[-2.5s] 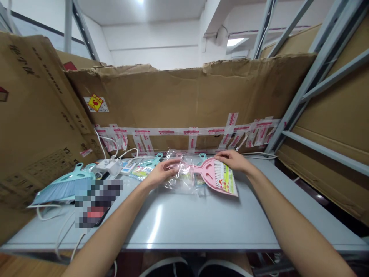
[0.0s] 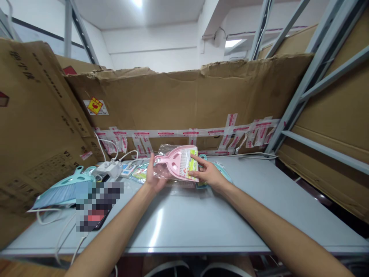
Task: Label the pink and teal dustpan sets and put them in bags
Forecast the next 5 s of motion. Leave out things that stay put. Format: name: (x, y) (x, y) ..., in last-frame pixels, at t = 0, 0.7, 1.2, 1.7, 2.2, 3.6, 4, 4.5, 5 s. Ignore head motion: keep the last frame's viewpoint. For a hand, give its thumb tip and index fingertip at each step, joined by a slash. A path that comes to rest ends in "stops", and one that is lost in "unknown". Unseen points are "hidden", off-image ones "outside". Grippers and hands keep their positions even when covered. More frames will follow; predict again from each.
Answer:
pink dustpan and brush set with label: (180, 163) (181, 162) (183, 164) (180, 162) (182, 164) (188, 171) (184, 164) (182, 163) (184, 166)
clear plastic bag: (174, 164) (177, 162) (179, 164) (184, 163) (187, 165) (191, 170) (189, 164) (187, 163) (189, 166)
left hand: (157, 154)/(171, 153) (159, 156)/(167, 152) (158, 155)/(169, 153) (154, 154)/(163, 151) (155, 154)/(164, 150) (161, 155)/(169, 152) (156, 155)/(165, 151) stops
right hand: (188, 174)/(190, 154) (198, 156)/(196, 163) (194, 165)/(196, 162) (197, 161)/(200, 158) (203, 155)/(205, 154) (201, 157)/(201, 157) (200, 157)/(200, 157) (192, 172)/(196, 150) (204, 152)/(202, 157)

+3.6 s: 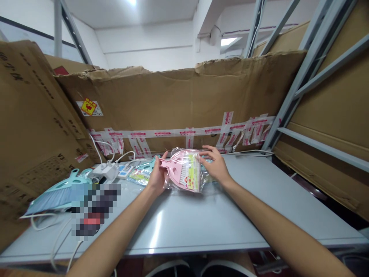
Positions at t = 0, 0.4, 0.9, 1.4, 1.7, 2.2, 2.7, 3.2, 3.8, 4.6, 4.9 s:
pink dustpan and brush set with label: (184, 171) (180, 164) (178, 163) (180, 166) (186, 188) (196, 191) (248, 164) (260, 167) stops
clear plastic bag: (187, 170) (185, 164) (183, 163) (185, 166) (193, 195) (203, 202) (249, 167) (260, 173) stops
teal dustpan: hidden hidden hidden hidden hidden hidden (208, 171) (208, 171) (208, 171) (204, 161) (190, 166)
teal brush with blue bristles: hidden hidden hidden hidden hidden hidden (207, 170) (207, 170) (207, 170) (204, 159) (191, 164)
green and yellow label card: hidden hidden hidden hidden hidden hidden (208, 177) (208, 177) (208, 177) (203, 166) (187, 171)
clear plastic bag: hidden hidden hidden hidden hidden hidden (211, 182) (211, 182) (211, 182) (203, 168) (187, 170)
left hand: (158, 156)/(166, 152) (153, 156)/(162, 151) (152, 156)/(160, 151) (153, 156)/(162, 152) (166, 157)/(179, 159) (171, 159)/(184, 164) (175, 163)/(176, 166) (185, 180)/(176, 188) (189, 185)/(181, 193) (197, 185)/(197, 180) (187, 170)/(185, 165)
right hand: (198, 157)/(198, 156) (196, 156)/(197, 156) (189, 172)/(193, 149) (200, 152)/(199, 156) (205, 147)/(205, 153) (197, 173)/(194, 163) (242, 158)/(244, 158) (242, 149)/(242, 151) (214, 165)/(211, 164) (217, 156)/(215, 156) (205, 162)/(205, 157)

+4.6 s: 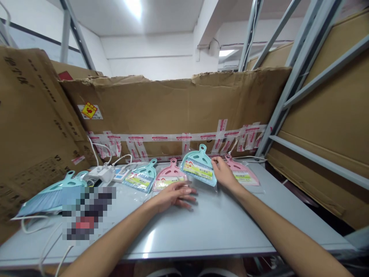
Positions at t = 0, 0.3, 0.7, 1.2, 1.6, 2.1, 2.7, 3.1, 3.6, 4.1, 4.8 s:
teal dustpan: (199, 166) (185, 170) (192, 176) (196, 180) (196, 182) (192, 176) (192, 170) (192, 173) (182, 169) (169, 165) (184, 174)
teal brush with blue bristles: (199, 164) (186, 168) (192, 173) (197, 178) (196, 179) (193, 173) (191, 170) (191, 172) (185, 168) (179, 164) (205, 157)
green and yellow label card: (198, 171) (182, 175) (185, 181) (188, 187) (189, 192) (185, 187) (184, 184) (185, 186) (184, 187) (182, 187) (180, 186)
clear plastic bag: (198, 173) (182, 174) (190, 179) (195, 183) (195, 185) (195, 171) (203, 161) (215, 129) (111, 140) (107, 149) (107, 149)
left hand: (191, 189)/(192, 185) (182, 174)/(181, 169) (185, 181)/(184, 175) (189, 186)/(188, 176) (190, 185)/(189, 181) (184, 181)/(182, 175) stops
right hand: (212, 161)/(210, 161) (200, 167)/(200, 162) (208, 158)/(207, 158) (213, 165)/(210, 161) (213, 165)/(207, 160) (212, 168)/(209, 166) (210, 147)/(209, 150) (221, 124)/(220, 123) (115, 152)/(107, 150) unknown

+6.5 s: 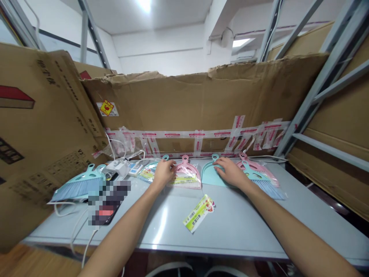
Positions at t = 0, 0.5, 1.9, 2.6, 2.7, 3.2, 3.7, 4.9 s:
pink dustpan: (187, 174) (187, 169) (195, 165) (196, 163) (196, 163) (202, 169) (200, 166) (189, 160)
pink brush with white bristles: (186, 172) (187, 168) (195, 164) (195, 166) (195, 165) (201, 170) (198, 168) (187, 162)
green and yellow label card: (186, 180) (187, 176) (188, 167) (183, 168) (183, 168) (188, 173) (186, 171) (179, 174)
clear plastic bag: (186, 182) (187, 176) (193, 165) (195, 166) (194, 166) (203, 172) (202, 169) (191, 102)
left hand: (175, 167)/(177, 165) (175, 164)/(177, 163) (190, 169)/(188, 163) (184, 165)/(185, 162) (184, 165)/(185, 162) (188, 170)/(190, 168) (187, 168)/(189, 165) (183, 165)/(184, 162)
right hand: (216, 167)/(212, 166) (206, 163)/(204, 160) (215, 155)/(211, 151) (216, 148)/(217, 149) (218, 147)/(217, 148) (214, 151)/(216, 154) (208, 152)/(210, 155) (197, 80)/(195, 78)

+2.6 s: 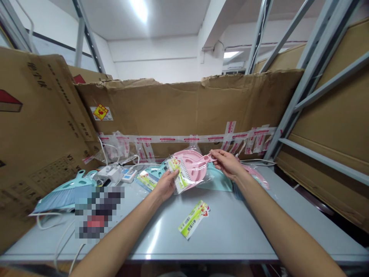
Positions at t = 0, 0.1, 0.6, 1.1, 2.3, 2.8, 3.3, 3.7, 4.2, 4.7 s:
pink dustpan: (191, 168) (191, 168) (199, 173) (196, 170) (176, 165) (178, 165) (181, 166) (183, 167) (207, 173) (211, 178)
pink brush with white bristles: (190, 170) (190, 170) (197, 174) (194, 172) (174, 167) (176, 168) (179, 169) (182, 169) (206, 172) (221, 172)
green and yellow label card: (178, 173) (178, 173) (184, 177) (182, 176) (171, 179) (173, 180) (174, 180) (175, 181) (182, 189) (181, 192)
clear plastic bag: (190, 171) (189, 171) (199, 176) (197, 173) (185, 108) (114, 147) stops
left hand: (179, 170)/(181, 167) (179, 170)/(180, 166) (184, 175)/(186, 173) (182, 173)/(184, 170) (178, 169)/(180, 166) unknown
right hand: (210, 153)/(211, 154) (212, 151)/(211, 152) (208, 155)/(210, 158) (202, 156)/(205, 159) (191, 89)/(189, 87) (104, 158)/(105, 156) (166, 147)/(165, 148) (202, 156)/(203, 157) (213, 154)/(213, 155) (223, 151)/(222, 151)

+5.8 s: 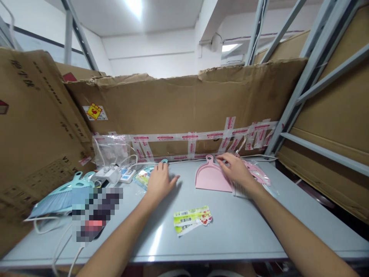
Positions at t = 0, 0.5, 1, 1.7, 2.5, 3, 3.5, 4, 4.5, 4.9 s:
teal dustpan and brush set with label: (146, 176) (175, 170) (187, 171) (188, 177) (188, 177) (188, 175) (191, 170) (190, 172) (186, 167) (190, 164)
left hand: (177, 177)/(172, 171) (184, 184)/(184, 187) (177, 167)/(175, 166) (182, 169)/(180, 169) (185, 175)/(182, 169) (183, 173)/(182, 169) (181, 171)/(182, 167) (180, 172)/(180, 167) (176, 170)/(179, 165) (176, 172)/(179, 165)
right hand: (218, 161)/(215, 161) (202, 162)/(200, 158) (208, 165)/(205, 161) (209, 168)/(205, 165) (209, 168)/(206, 166) (213, 168)/(207, 163) (218, 154)/(219, 153) (211, 157)/(210, 156) (200, 153)/(204, 138) (206, 140)/(204, 137)

